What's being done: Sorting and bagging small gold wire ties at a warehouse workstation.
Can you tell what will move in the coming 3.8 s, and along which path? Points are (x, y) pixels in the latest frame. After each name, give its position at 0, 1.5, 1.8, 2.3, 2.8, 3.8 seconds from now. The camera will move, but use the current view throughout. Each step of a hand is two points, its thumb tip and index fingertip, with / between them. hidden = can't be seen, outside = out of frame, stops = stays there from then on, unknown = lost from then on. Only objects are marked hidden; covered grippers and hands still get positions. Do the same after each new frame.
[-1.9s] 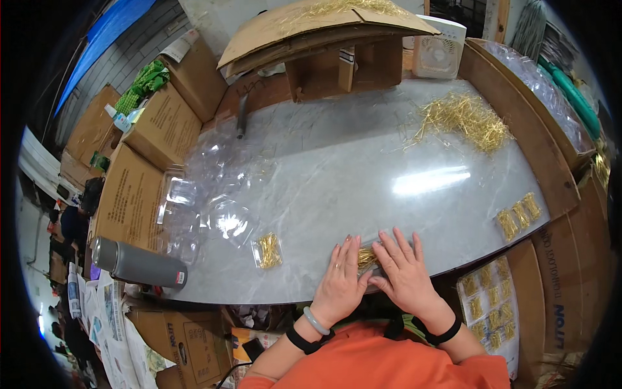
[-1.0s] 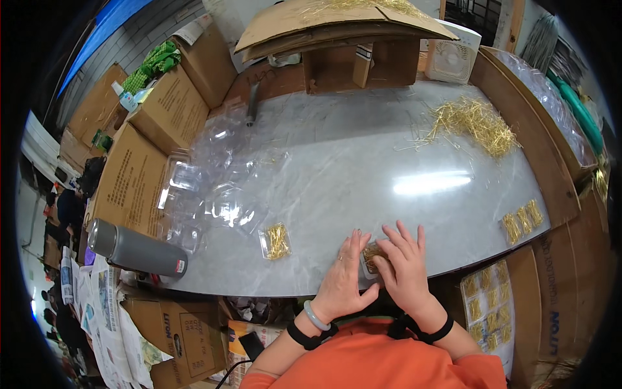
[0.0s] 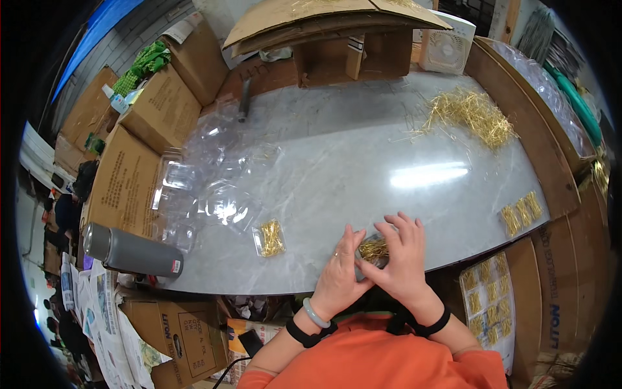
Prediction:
clear plastic tray of gold wire ties: (374, 250) (390, 253) (383, 256) (484, 234) (493, 229) hidden
clear plastic tray of gold wire ties: (270, 237) (270, 237) (270, 237) (270, 237) (270, 237) (283, 242)
left hand: (375, 273)/(347, 222) (375, 274)/(380, 245) (375, 272)/(375, 238) (373, 271)/(361, 232) (321, 258)/(297, 227) (303, 267)/(273, 240)
right hand: (362, 259)/(378, 225) (385, 270)/(391, 236) (383, 271)/(387, 239) (472, 248)/(488, 235) (465, 237)/(491, 210) (292, 133)/(289, 118)

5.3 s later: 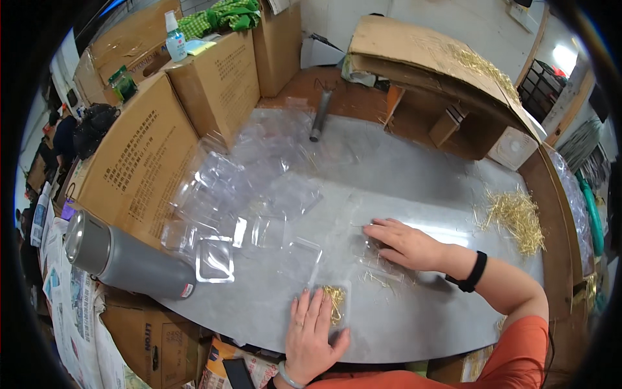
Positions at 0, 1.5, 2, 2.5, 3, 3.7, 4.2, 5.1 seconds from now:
small bunch of loose gold wire ties: (380, 272) (414, 291) (399, 303) (413, 319) (419, 321) (421, 328) (422, 331) (407, 331)
left hand: (344, 331)/(325, 298) (335, 323)/(328, 294) (364, 350)/(362, 327) (390, 343)/(376, 306) (394, 336)/(401, 302) (402, 339)/(415, 307) (398, 336)/(410, 307) (383, 340)/(394, 305)
right hand: (382, 254)/(367, 230) (381, 197)/(375, 181) (404, 330)/(397, 293) (431, 333)/(442, 299) (409, 344)/(431, 310) (407, 334)/(428, 307) (417, 337)/(426, 315) (408, 338)/(411, 318)

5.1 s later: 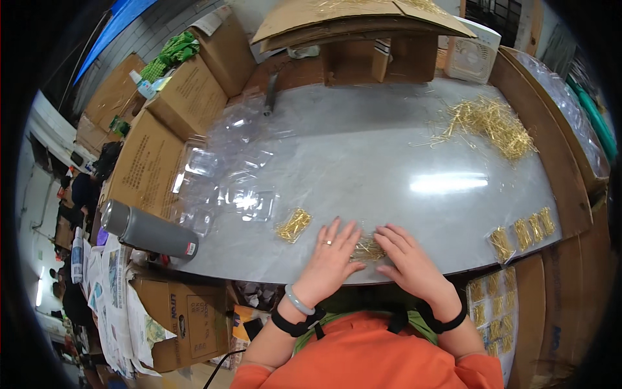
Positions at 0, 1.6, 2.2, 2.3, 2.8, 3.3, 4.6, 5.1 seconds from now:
small bunch of loose gold wire ties: (367, 249) (364, 255) (362, 257) (361, 253) (363, 252) (372, 254) (395, 249) (401, 249)
left hand: (361, 268)/(357, 228) (367, 273)/(365, 223) (359, 274)/(359, 237) (364, 269)/(355, 238) (361, 264)/(357, 237) (357, 264)/(361, 244) (380, 270)/(386, 232) (389, 264)/(391, 234)
right hand: (382, 262)/(374, 237) (376, 265)/(371, 244) (378, 269)/(372, 246) (377, 267)/(372, 243) (375, 265)/(373, 240) (382, 266)/(379, 244) (394, 271)/(396, 230) (404, 270)/(415, 232)

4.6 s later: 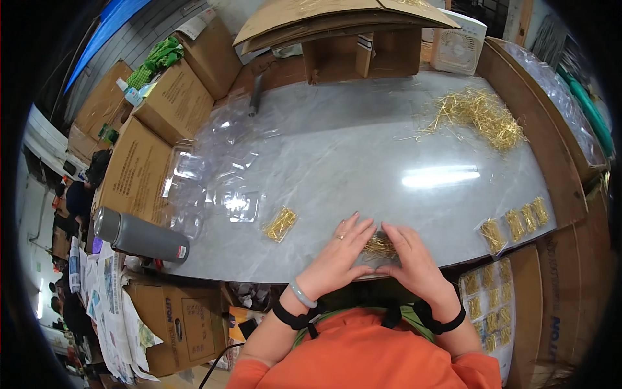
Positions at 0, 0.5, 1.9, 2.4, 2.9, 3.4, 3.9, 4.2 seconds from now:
small bunch of loose gold wire ties: (380, 245) (387, 245) (369, 255) (359, 252) (365, 249) (380, 246) (386, 244) hidden
left hand: (369, 267)/(372, 228) (377, 260)/(377, 230) (355, 266)/(363, 235) (351, 263)/(347, 252) (366, 261)/(358, 255) (373, 257)/(374, 229) (370, 260)/(375, 231) (367, 258)/(373, 228)
right hand: (382, 267)/(381, 225) (392, 265)/(400, 227) (379, 265)/(372, 239) (369, 268)/(366, 239) (374, 263)/(368, 234) (386, 259)/(378, 227) (392, 261)/(400, 223) (385, 259)/(381, 231)

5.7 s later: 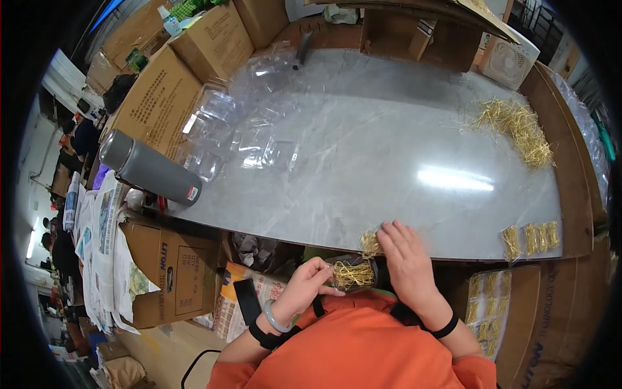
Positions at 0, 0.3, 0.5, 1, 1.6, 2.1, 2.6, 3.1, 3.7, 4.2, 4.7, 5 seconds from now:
clear plastic tray of gold wire ties: (353, 274) (353, 280) (356, 279) (367, 259) (385, 224) (398, 226) stops
small bunch of loose gold wire ties: (371, 243) (358, 259) (356, 258) hidden hidden hidden hidden hidden hidden hidden hidden hidden
left hand: (331, 266)/(331, 274) (332, 272)/(332, 280) (338, 272)/(339, 279) (350, 250)/(355, 254) (384, 237)/(377, 204) (388, 244)/(386, 206) (390, 245)/(393, 219) (389, 244)/(394, 211) stops
right hand: (390, 254)/(382, 231) (379, 268)/(368, 244) (378, 269)/(367, 246) (386, 261)/(380, 241) (395, 231)/(399, 208) (410, 238)/(426, 205) (415, 231)/(420, 206) (418, 222)/(424, 205) (418, 221)/(425, 204) (415, 226)/(421, 207) (404, 226)/(416, 204) (404, 235)/(417, 209)

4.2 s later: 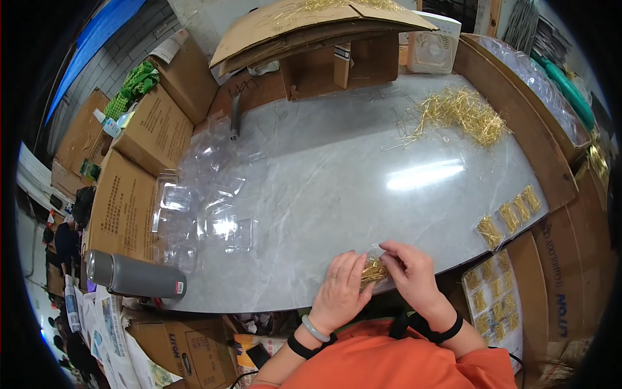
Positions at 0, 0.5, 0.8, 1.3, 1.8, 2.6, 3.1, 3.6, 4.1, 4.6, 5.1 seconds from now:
clear plastic tray of gold wire ties: (371, 269) (370, 271) (371, 271) (367, 269) (366, 268) (374, 260) (371, 264) (368, 267) (364, 269) (376, 251) (379, 251)
left hand: (370, 283)/(364, 254) (367, 283)/(361, 254) (367, 284)/(364, 256) (366, 281)/(359, 254) (363, 280)/(358, 256) (376, 280)/(360, 252) (377, 283)/(359, 248) (371, 287)/(359, 249) (341, 282)/(337, 236) (349, 273)/(343, 247) (364, 276)/(357, 251)
right hand: (385, 260)/(386, 241) (375, 264)/(379, 241) (377, 273)/(381, 246) (371, 278)/(374, 246) (375, 267)/(366, 243) (396, 277)/(396, 270) (387, 265)/(384, 244) (376, 275)/(377, 248) (356, 288)/(356, 254) (365, 266)/(370, 235) (369, 266)/(379, 231)

